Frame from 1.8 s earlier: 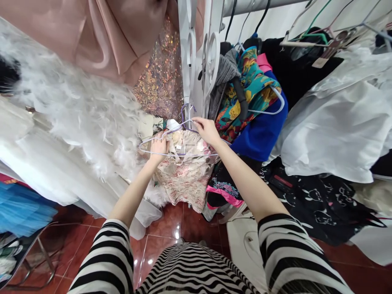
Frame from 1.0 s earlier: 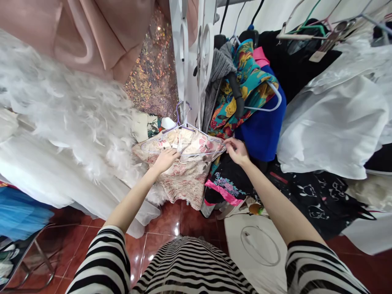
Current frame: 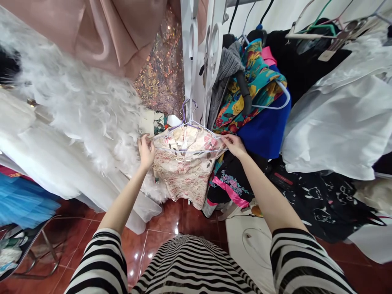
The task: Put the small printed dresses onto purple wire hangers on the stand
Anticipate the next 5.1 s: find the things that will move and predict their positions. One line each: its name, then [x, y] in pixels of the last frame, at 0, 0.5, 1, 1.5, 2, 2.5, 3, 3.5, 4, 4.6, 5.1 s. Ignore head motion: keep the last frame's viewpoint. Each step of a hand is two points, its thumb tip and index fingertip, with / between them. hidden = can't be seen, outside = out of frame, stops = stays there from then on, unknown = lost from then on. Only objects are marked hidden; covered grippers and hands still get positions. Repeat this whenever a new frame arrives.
left hand: [152, 143]/[153, 138] [149, 147]/[152, 144] [149, 147]/[153, 143] [153, 148]/[158, 144] [152, 145]/[152, 144] [150, 148]/[149, 146] [154, 159]/[157, 150] [156, 149]/[157, 141] [164, 129]/[150, 115] [152, 122]/[152, 117] [157, 115]/[158, 114]
right hand: [216, 136]/[219, 140] [219, 133]/[219, 137] [217, 138]/[217, 136] [223, 138]/[222, 138] [221, 135]/[221, 138] [225, 143]/[220, 136] [221, 160]/[213, 150] [213, 174]/[207, 161] [219, 196]/[210, 186] [234, 215]/[224, 205] [223, 205]/[215, 195]

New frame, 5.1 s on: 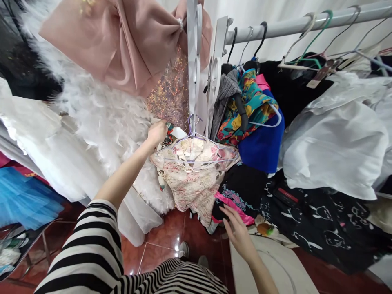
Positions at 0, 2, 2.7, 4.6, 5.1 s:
white printed dress with red trim: [167, 133] [168, 126] [171, 148] [186, 187] [185, 185]
left hand: [164, 127]/[165, 125] [166, 99]/[168, 102] [183, 170]/[189, 172] [173, 223]/[181, 203] [165, 214]/[175, 201]
right hand: [224, 218]/[216, 207] [207, 202]/[201, 188] [167, 144]/[168, 138] [191, 189]/[189, 181] [181, 191]/[182, 186]

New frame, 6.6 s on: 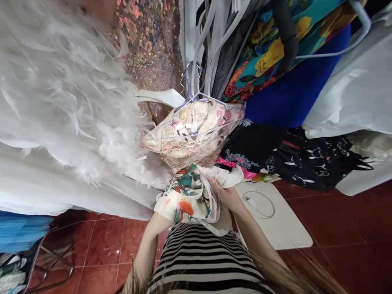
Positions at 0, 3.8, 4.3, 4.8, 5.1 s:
white printed dress with red trim: [195, 196] [247, 183] [247, 180] [246, 188] [244, 175]
right hand: [207, 176]/[201, 169] [245, 177]/[252, 190] unknown

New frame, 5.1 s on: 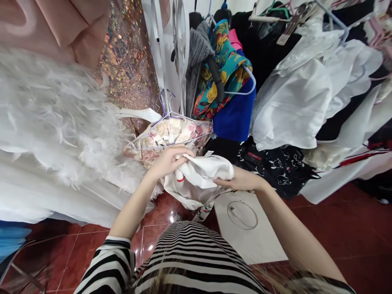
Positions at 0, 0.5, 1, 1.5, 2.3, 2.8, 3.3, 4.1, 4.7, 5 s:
pale lavender wire hanger: [170, 131] [170, 131] [170, 131] [170, 131] [179, 132] [173, 133] [167, 133] [172, 130] [170, 131] [168, 130]
white printed dress with red trim: [196, 180] [197, 173] [195, 171] [195, 168] [202, 160] [192, 159] [188, 160] [184, 159] [184, 155] [185, 152]
left hand: [187, 157]/[194, 160] [194, 159]/[197, 155] [186, 151]/[186, 154] [197, 147]/[193, 144] [184, 125]/[187, 127] [182, 124]/[185, 128] [185, 122]/[190, 125] [187, 123]/[189, 124] [180, 119]/[182, 120] [175, 114]/[179, 118]
right hand: [210, 183]/[199, 168] [205, 155]/[194, 155] [210, 154]/[204, 155] [201, 146]/[199, 144] [209, 131]/[206, 127] [188, 132]/[189, 120] [193, 131]/[190, 128] [188, 125]/[192, 127] [186, 125]/[188, 126] [194, 123]/[198, 129]

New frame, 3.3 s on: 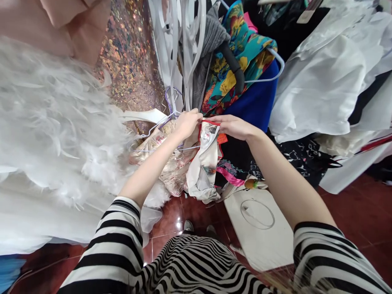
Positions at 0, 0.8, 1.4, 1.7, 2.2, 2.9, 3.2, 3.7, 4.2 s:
white printed dress with red trim: [204, 162] [198, 161] [198, 156] [199, 153] [201, 156] [199, 164] stops
left hand: [196, 120]/[201, 124] [198, 121]/[199, 122] [190, 117]/[192, 118] [185, 112]/[189, 117] [185, 118]/[189, 118] [184, 147]/[188, 150] [181, 159]/[186, 159] [185, 153]/[188, 153] [192, 154]/[191, 159]
right hand: [207, 128]/[203, 126] [200, 123]/[204, 125] [198, 124]/[199, 125] [206, 120]/[211, 126] [199, 123]/[196, 122] [194, 126]/[185, 122] [188, 121]/[186, 129] [190, 123]/[187, 129] [188, 124]/[185, 129]

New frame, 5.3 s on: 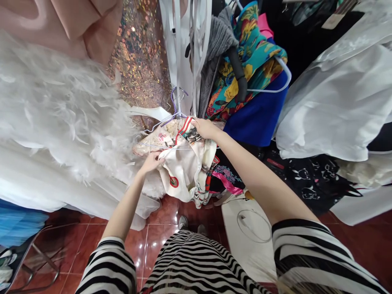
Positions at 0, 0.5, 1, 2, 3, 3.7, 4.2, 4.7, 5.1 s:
white printed dress with red trim: [189, 163] [184, 159] [182, 156] [176, 154] [174, 153] [174, 154] [174, 153] [176, 153] [183, 155]
left hand: [166, 160]/[161, 161] [151, 158]/[148, 160] [148, 152]/[143, 147] [131, 145]/[131, 141] [124, 143]/[123, 139] [129, 144]/[131, 142] [137, 131]/[131, 124] [145, 133]/[146, 124] [159, 141]/[163, 128]
right hand: [190, 124]/[187, 129] [191, 117]/[194, 130] [194, 117]/[200, 128] [198, 118]/[199, 123] [195, 119]/[196, 126] stops

